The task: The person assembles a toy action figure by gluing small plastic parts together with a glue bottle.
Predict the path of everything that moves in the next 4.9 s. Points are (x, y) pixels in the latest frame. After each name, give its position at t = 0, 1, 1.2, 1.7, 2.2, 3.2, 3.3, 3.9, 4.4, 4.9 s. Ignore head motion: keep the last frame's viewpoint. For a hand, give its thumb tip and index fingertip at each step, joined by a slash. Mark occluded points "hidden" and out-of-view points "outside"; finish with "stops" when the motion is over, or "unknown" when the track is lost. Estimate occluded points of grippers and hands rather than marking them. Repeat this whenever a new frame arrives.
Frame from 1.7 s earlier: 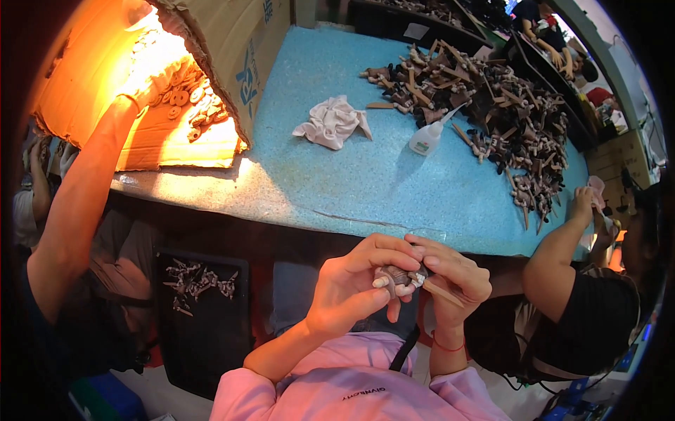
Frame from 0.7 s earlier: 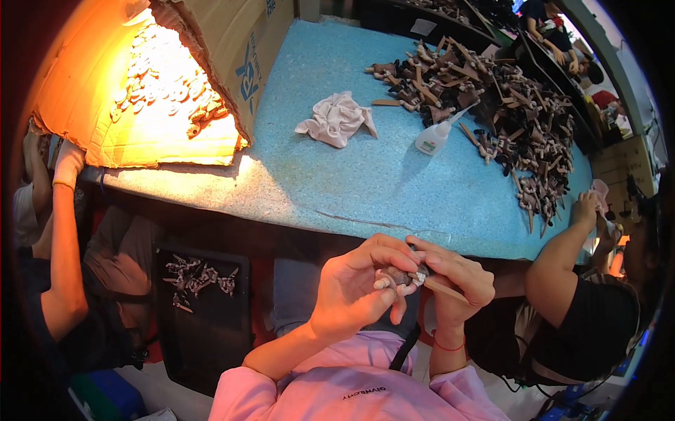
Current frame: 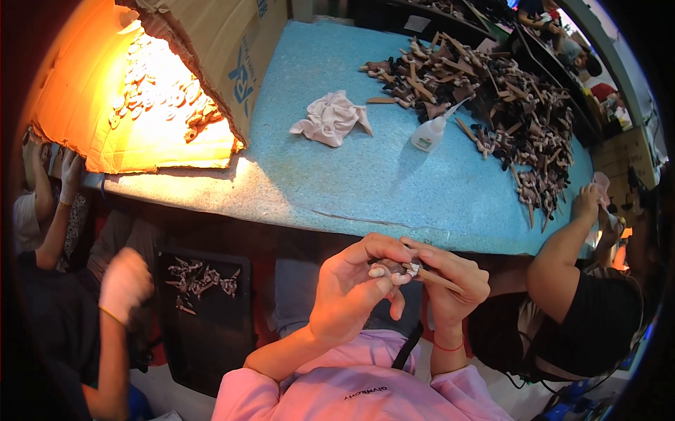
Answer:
brown toy figure with sword: (397, 272) (388, 267) (392, 265) (394, 264) (398, 268) (416, 270) (413, 265) (414, 266) (421, 267) (422, 271)
left hand: (391, 282)/(406, 256) (369, 265)/(380, 243) (373, 263)/(385, 243) (378, 280)/(398, 250) (381, 282)/(402, 254) (412, 280)/(428, 258) (406, 268)/(424, 252) (405, 273)/(424, 250) (397, 258)/(422, 250) (389, 247)/(421, 258)
right hand: (408, 271)/(417, 252) (414, 272)/(425, 253) (416, 270)/(428, 253) (413, 270)/(423, 251) (415, 273)/(425, 254) (432, 275)/(438, 255) (433, 273)/(440, 252) (432, 272)/(438, 250) (424, 292)/(442, 261) (427, 295)/(445, 271)

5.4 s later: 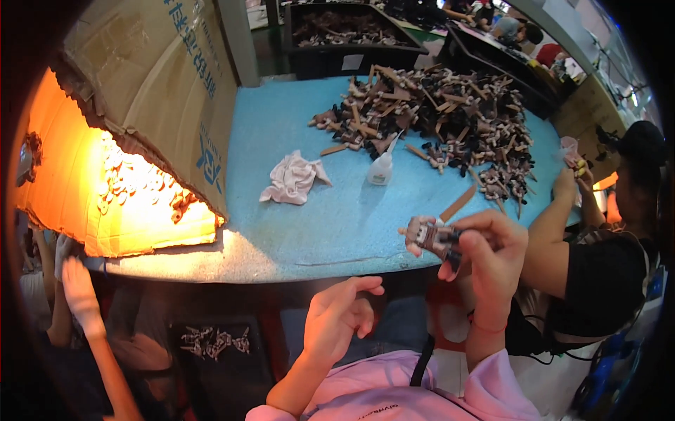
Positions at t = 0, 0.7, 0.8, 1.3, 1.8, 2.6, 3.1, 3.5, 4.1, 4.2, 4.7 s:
brown toy figure with sword: (432, 237) (409, 251) (411, 245) (408, 34) hidden hidden hidden hidden hidden hidden hidden
brown toy figure with sword: hidden hidden hidden hidden hidden (395, 85) (427, 138) (349, 278) (325, 288) (318, 291) (318, 290)
white plastic glue bottle: (381, 169) (381, 169) (381, 169) (381, 169) (381, 169) (381, 169) (381, 169) (381, 169) (391, 185) (400, 210) (425, 320)
left hand: (346, 287)/(374, 282) (343, 291)/(364, 283) (344, 291)/(365, 283) (353, 302)/(369, 294) (360, 309)/(377, 303) (367, 321)/(383, 316) (365, 292)/(365, 267) (347, 289)/(349, 271) (329, 299)/(327, 285) (321, 299)/(318, 288) (324, 297)/(307, 285)
right hand: (458, 237)/(454, 230) (437, 254)/(437, 242) (441, 246)/(440, 234) (401, 23)/(410, 31) (410, 46)/(413, 43) (406, 93)/(409, 89) (472, 161)/(462, 167) (412, 247)/(397, 246) (382, 194)/(385, 182) (392, 220)/(392, 210) (405, 338)/(420, 306)

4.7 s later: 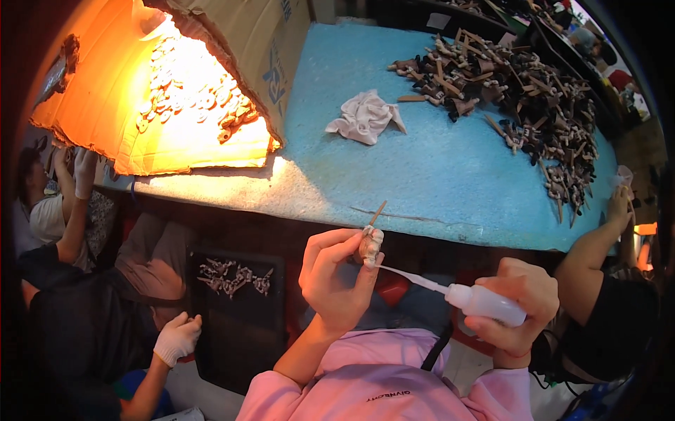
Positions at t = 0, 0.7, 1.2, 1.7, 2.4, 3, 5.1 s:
brown toy figure with sword: (369, 244) (367, 246) (368, 248) (370, 248) (369, 249) (372, 252) (369, 259)
white plastic glue bottle: (485, 304) (472, 312) (468, 310) (466, 312) (467, 309) (479, 309) (466, 321)
left hand: (373, 255)/(359, 236) (364, 252)/(354, 238) (366, 253)/(358, 239) (367, 255)/(359, 239) (372, 255)/(361, 238) (378, 261)/(366, 240) (380, 271)/(363, 250)
right hand: (454, 320)/(481, 287) (443, 326)/(472, 291) (441, 326)/(469, 289) (436, 328)/(470, 291) (439, 326)/(467, 290) (449, 326)/(476, 293) (441, 338)/(469, 301)

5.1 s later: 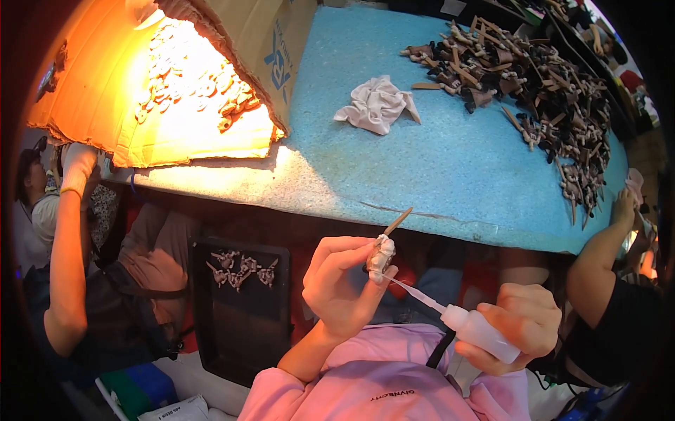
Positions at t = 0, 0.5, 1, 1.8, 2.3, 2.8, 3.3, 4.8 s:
brown toy figure with sword: (380, 258) (380, 259) (380, 258) (382, 258) (381, 257) (383, 255) (436, 159) (413, 139)
white plastic glue bottle: (481, 333) (478, 335) (480, 333) (487, 322) (481, 326) (527, 306) (565, 249) (572, 256)
left hand: (390, 271)/(373, 249) (389, 270)/(372, 250) (390, 270)/(374, 250) (392, 273)/(376, 249) (393, 273)/(376, 252) (388, 271)/(378, 253) (437, 175)/(433, 159) (480, 124)/(483, 104)
right hand: (452, 346)/(484, 310) (449, 349)/(480, 313) (447, 350)/(482, 312) (456, 335)/(489, 297) (451, 339)/(483, 305) (510, 325)/(531, 284) (575, 265)/(556, 239) (571, 270)/(569, 241)

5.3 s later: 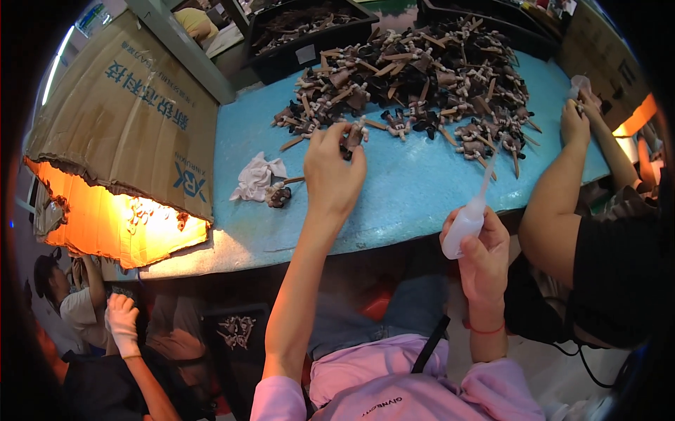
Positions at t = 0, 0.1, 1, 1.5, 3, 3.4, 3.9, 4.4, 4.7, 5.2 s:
brown toy figure with sword: (353, 138) (360, 157) (295, 294) (290, 294) (287, 301) stops
white plastic glue bottle: (464, 227) (460, 230) (379, 314) (361, 328) (366, 332) (366, 329) (367, 337) (353, 340) (361, 338) (360, 333)
left hand: (352, 147)/(348, 131) (360, 171)/(357, 149) (299, 298)/(285, 284) (296, 297)/(277, 284) (298, 303)/(279, 289) stops
right hand: (465, 242)/(460, 217) (458, 240)/(455, 218) (344, 329)/(362, 296) (333, 335)/(332, 307) (333, 351)/(347, 310) (332, 346)/(348, 306) (331, 346)/(336, 313) (324, 352)/(331, 319) (327, 347)/(332, 318) (329, 343)/(335, 313)

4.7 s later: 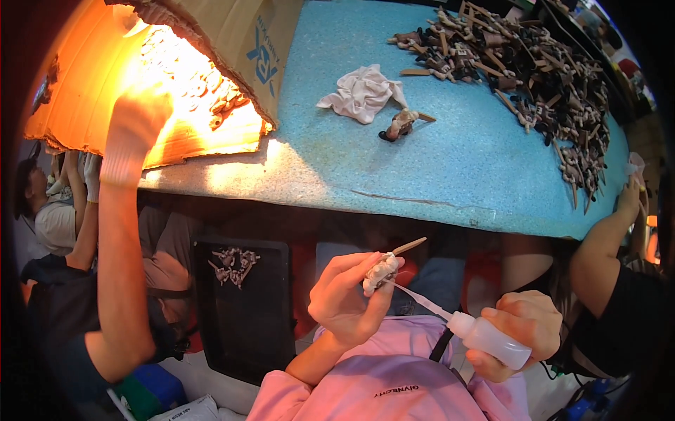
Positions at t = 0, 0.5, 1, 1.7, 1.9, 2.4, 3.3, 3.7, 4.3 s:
brown toy figure with sword: (381, 273) (378, 274) (376, 271) (373, 267) (370, 269) (319, 268) (254, 288) (255, 288) (292, 282)
white plastic glue bottle: (490, 340) (488, 334) (489, 336) (554, 245) (545, 217) (506, 133) hidden hidden (387, 171)
small brown plastic part: hidden hidden hidden hidden hidden hidden hidden (255, 68) (313, 240)
right hand: (456, 350)/(483, 319) (456, 344)/(484, 311) (461, 351)/(488, 313) (570, 266)/(542, 234) (543, 234)/(544, 190) (509, 152)/(518, 123) (220, 39)/(233, 43) (207, 48)/(221, 46) (328, 256)/(308, 235)

